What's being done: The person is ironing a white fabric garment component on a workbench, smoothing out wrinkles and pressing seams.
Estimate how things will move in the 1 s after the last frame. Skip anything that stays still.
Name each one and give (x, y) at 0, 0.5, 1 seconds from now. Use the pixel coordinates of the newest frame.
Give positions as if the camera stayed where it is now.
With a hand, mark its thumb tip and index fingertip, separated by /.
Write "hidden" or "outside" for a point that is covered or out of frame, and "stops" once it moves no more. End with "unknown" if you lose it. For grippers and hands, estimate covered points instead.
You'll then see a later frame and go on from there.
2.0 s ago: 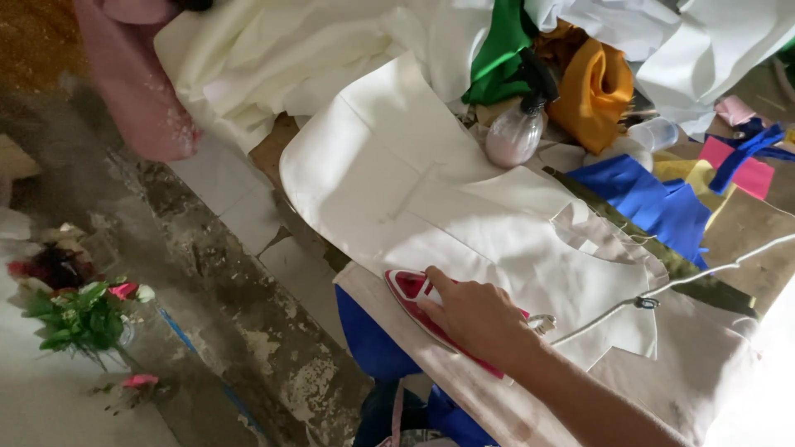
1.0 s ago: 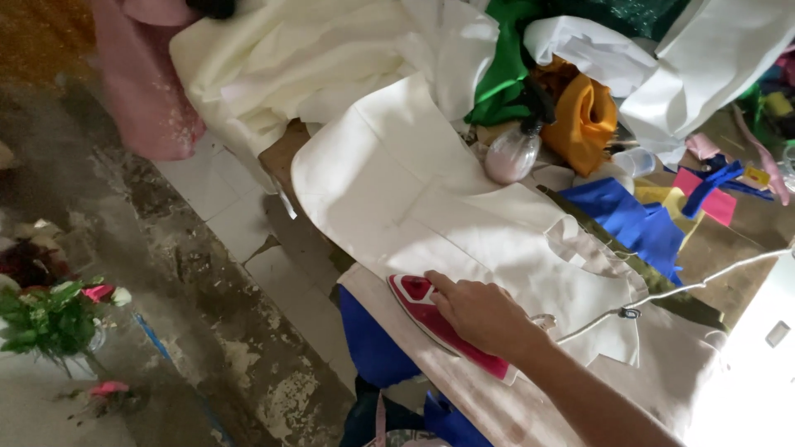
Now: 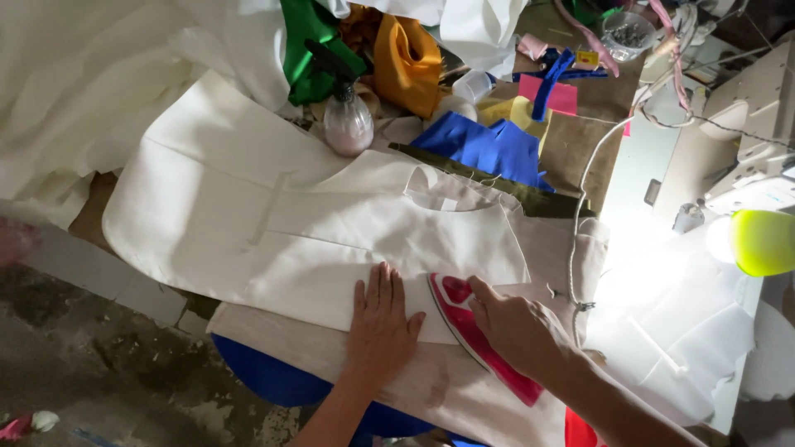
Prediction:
pink and white iron: (494, 337) (531, 350) (483, 336)
left hand: (422, 312)/(397, 271) (424, 311)/(396, 270) (386, 345)/(363, 303)
right hand: (474, 299)/(470, 283) (518, 315)/(508, 294) (463, 310)/(451, 289)

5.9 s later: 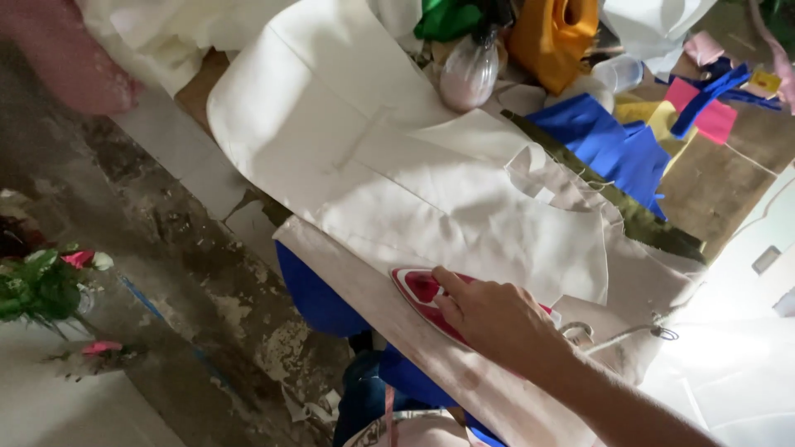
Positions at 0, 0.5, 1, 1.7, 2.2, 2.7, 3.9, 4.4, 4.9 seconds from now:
pink and white iron: (472, 315) (419, 276) (472, 294) (550, 346) (549, 376) (572, 390) (582, 404) (598, 412) (575, 391)
white fabric garment piece: (404, 168) (404, 168) (404, 168) (404, 168) (404, 168) (404, 168) (404, 168) (404, 168) (344, 155)
right hand: (440, 295)/(438, 279) (383, 258)/(385, 237) (444, 252)/(451, 237) (546, 301)/(549, 284) (540, 341)/(539, 319) (549, 355)/(538, 330) (598, 373)/(595, 346) (627, 376)/(634, 356) (589, 361)/(589, 331)

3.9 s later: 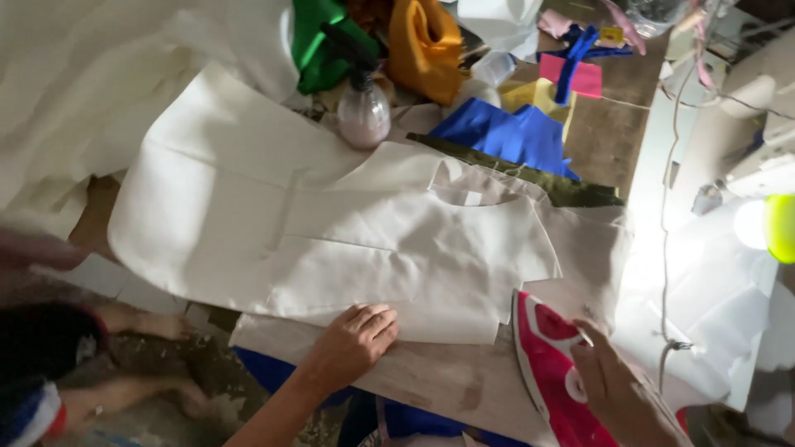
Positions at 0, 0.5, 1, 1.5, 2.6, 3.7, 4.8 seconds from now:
pink and white iron: (574, 376) (590, 377) (563, 368) (516, 355) (569, 279) (567, 272) (568, 287)
white fabric garment piece: (335, 221) (335, 221) (275, 225) (270, 228) stops
left hand: (394, 331)/(396, 325) (235, 261)/(171, 257) (40, 243)/(55, 261) (438, 321)/(431, 274) (458, 228)/(458, 198) (439, 368)/(425, 315) (377, 353)/(377, 346)
right hand: (574, 346)/(564, 319) (599, 337)/(598, 313) (563, 338)/(553, 309) (512, 318)/(505, 291) (446, 328)/(465, 281) (552, 238)/(546, 226) (425, 356)/(420, 327)

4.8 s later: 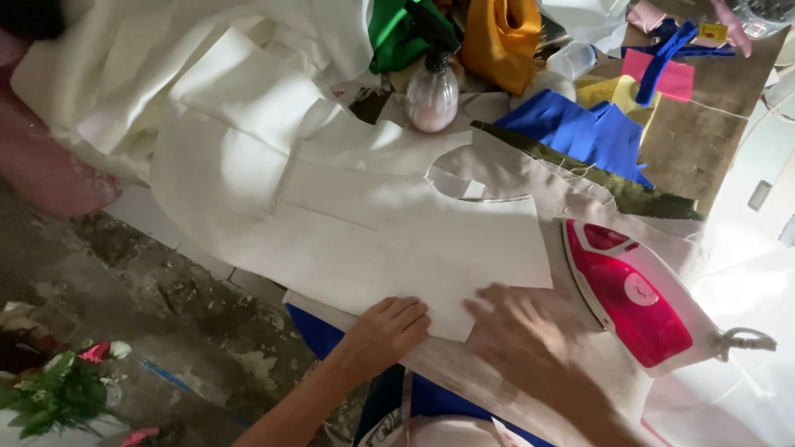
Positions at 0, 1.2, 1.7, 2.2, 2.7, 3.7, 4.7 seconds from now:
white fabric garment piece: (335, 196) (359, 205) (362, 201) (360, 200) (360, 200) (360, 200) (354, 204)
left hand: (425, 327)/(426, 320) (341, 289)/(339, 282) (439, 318)/(428, 261) (435, 313)/(424, 260) (357, 270)/(353, 267) (401, 322)/(405, 266) (382, 249)/(378, 252)
right hand: (474, 337)/(473, 308) (496, 264)/(503, 264) (491, 237)/(498, 238) (429, 283)/(434, 244) (434, 280)/(434, 246) (453, 289)/(456, 253) (508, 255)/(516, 241)

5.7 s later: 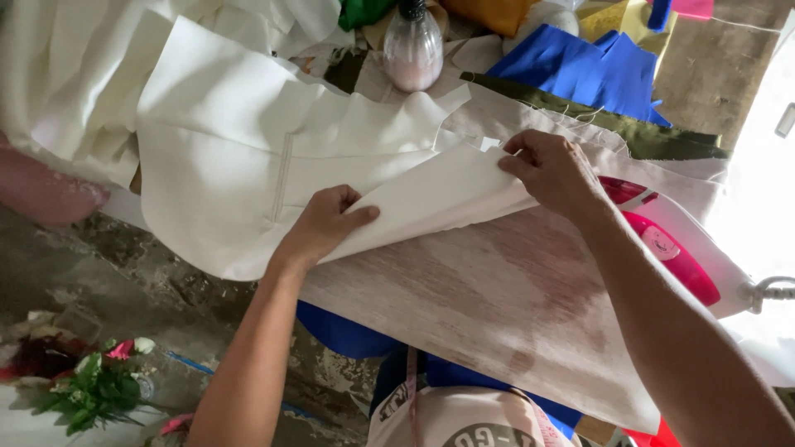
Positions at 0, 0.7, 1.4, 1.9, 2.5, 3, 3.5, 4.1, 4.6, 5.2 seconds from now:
pink and white iron: (665, 246) (665, 246) (665, 246) (665, 246) (665, 246) (665, 246) (665, 246) (686, 218) (665, 218) (665, 218)
white fabric garment piece: (338, 184) (352, 170) (347, 151) (339, 159) (347, 188) (344, 185) (349, 182) stops
left hand: (375, 211)/(366, 216) (379, 208)/(392, 198) (358, 163)/(345, 177) (380, 186)/(378, 200) (418, 241)/(415, 252) (415, 240)/(414, 246) (497, 299)/(494, 241) (500, 299)/(495, 238) (496, 296)/(491, 237) (358, 274)/(355, 257)
right hand: (505, 162)/(510, 152) (503, 134)/(507, 134) (461, 56)/(465, 48) (506, 99)/(514, 104) (523, 245)/(527, 236) (516, 235)/(517, 237) (526, 230)/(532, 222) (656, 187)/(696, 159) (474, 261)/(495, 213) (478, 255)/(490, 214)

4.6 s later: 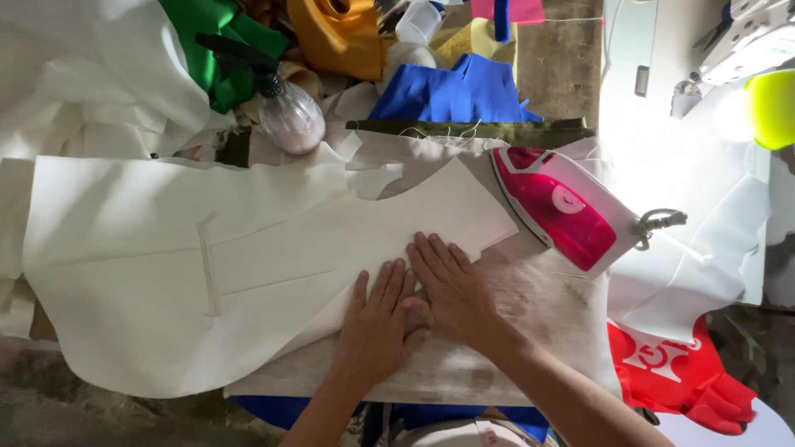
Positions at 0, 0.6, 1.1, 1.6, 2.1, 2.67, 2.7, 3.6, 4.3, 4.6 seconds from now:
left hand: (434, 327)/(412, 272) (296, 350)/(291, 333) (291, 338)/(281, 329) (408, 318)/(396, 264) (406, 324)/(392, 267) (420, 320)/(399, 267) (420, 320)/(398, 266) (414, 316)/(397, 268) (275, 362)/(269, 352) (275, 359)/(262, 377)
right hand: (404, 300)/(411, 248) (410, 291)/(410, 248) (406, 292)/(407, 247) (425, 283)/(431, 241) (509, 321)/(521, 283) (436, 306)/(439, 256) (445, 295)/(448, 251) (419, 281)/(410, 252) (394, 295)/(390, 256) (393, 296)/(390, 256)

